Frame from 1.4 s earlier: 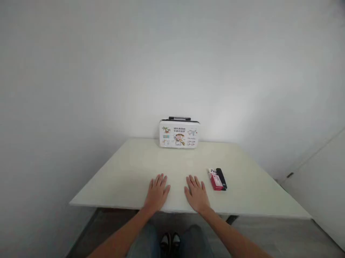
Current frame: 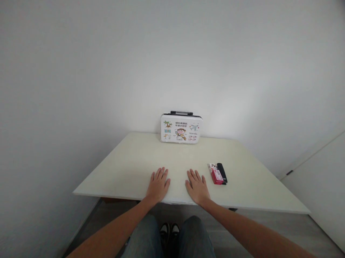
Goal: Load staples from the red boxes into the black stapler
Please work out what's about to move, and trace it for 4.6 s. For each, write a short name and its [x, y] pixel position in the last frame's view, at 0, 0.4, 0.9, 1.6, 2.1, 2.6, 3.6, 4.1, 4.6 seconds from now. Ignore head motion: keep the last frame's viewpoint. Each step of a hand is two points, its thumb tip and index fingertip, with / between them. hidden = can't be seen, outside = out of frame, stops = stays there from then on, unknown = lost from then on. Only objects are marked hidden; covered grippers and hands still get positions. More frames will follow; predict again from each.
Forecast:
black stapler: [222, 173] [222, 173] [222, 173] [222, 173] [222, 173] [222, 173] [222, 173] [223, 173] [186, 172]
red staple box: [217, 177] [217, 177] [217, 177] [217, 177] [217, 177] [217, 177] [217, 177] [217, 177] [179, 175]
small white printed box: [213, 167] [213, 167] [213, 167] [213, 167] [213, 167] [213, 167] [213, 167] [213, 167] [181, 162]
left hand: [169, 180]/[169, 170] [169, 181]/[169, 170] [169, 181]/[169, 170] [169, 181]/[169, 170] [169, 181]/[169, 170] [174, 183]/[170, 170] [178, 186]/[178, 173] [178, 186]/[177, 173] [178, 175]/[172, 168]

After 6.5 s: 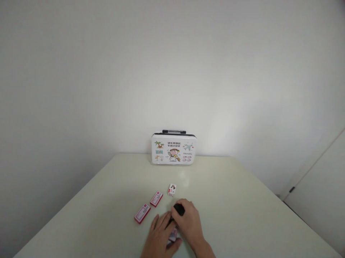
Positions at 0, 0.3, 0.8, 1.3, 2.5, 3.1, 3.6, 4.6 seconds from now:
black stapler: [177, 212] [191, 213] [170, 208] [181, 208] [190, 204] stops
red staple box: [172, 235] [172, 235] [175, 227] [176, 226] [180, 224] [175, 226] [177, 227] [181, 228]
left hand: [178, 242]/[181, 221] [175, 242]/[177, 219] [170, 240]/[171, 224] [172, 236]/[172, 222] [176, 234]/[175, 222] [176, 235]/[176, 221] [172, 236]/[175, 222] [176, 222]/[178, 215]
right hand: [176, 207]/[177, 207] [213, 202]/[208, 205] [199, 208]/[194, 220] [194, 201]/[194, 201] [185, 206]/[184, 208] [176, 204]/[175, 210] [173, 228]/[171, 229] [191, 223]/[193, 230]

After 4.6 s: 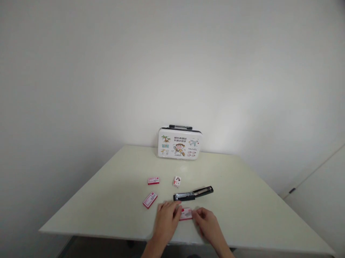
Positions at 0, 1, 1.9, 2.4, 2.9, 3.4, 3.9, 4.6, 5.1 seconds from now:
black stapler: [194, 194] [190, 198] [195, 203] [190, 188] [183, 204] [156, 200] [151, 198] stops
red staple box: [185, 214] [165, 205] [154, 198] [175, 191] [173, 204] [149, 201] [142, 204] stops
red staple box: [154, 181] [154, 181] [158, 186] [170, 180] [166, 188] [144, 189] [138, 189] stops
small white printed box: [177, 181] [177, 181] [177, 181] [178, 181] [173, 192] [150, 191] [145, 189] stops
left hand: [181, 208]/[183, 203] [166, 209]/[164, 203] [154, 199]/[158, 183] [176, 194]/[175, 178] [174, 203]/[174, 190] [149, 201]/[152, 191] [170, 205]/[172, 193] [178, 204]/[176, 190] [178, 205]/[177, 190]
right hand: [194, 210]/[195, 216] [193, 202]/[191, 195] [199, 207]/[197, 200] [189, 185]/[190, 185] [182, 204]/[180, 199] [155, 200]/[156, 194] [191, 201]/[191, 192] [194, 208]/[195, 194] unknown

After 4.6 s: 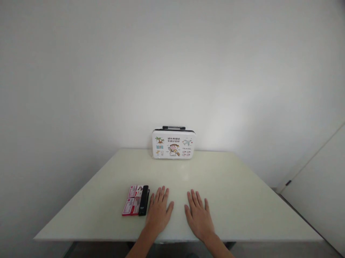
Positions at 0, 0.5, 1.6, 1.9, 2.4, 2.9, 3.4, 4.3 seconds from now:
left hand: [172, 204]/[170, 190] [172, 204]/[170, 190] [174, 207]/[170, 193] [174, 208]/[170, 194] [174, 208]/[170, 194] [173, 211]/[170, 196] [173, 212]/[170, 197] [174, 238]/[170, 218]

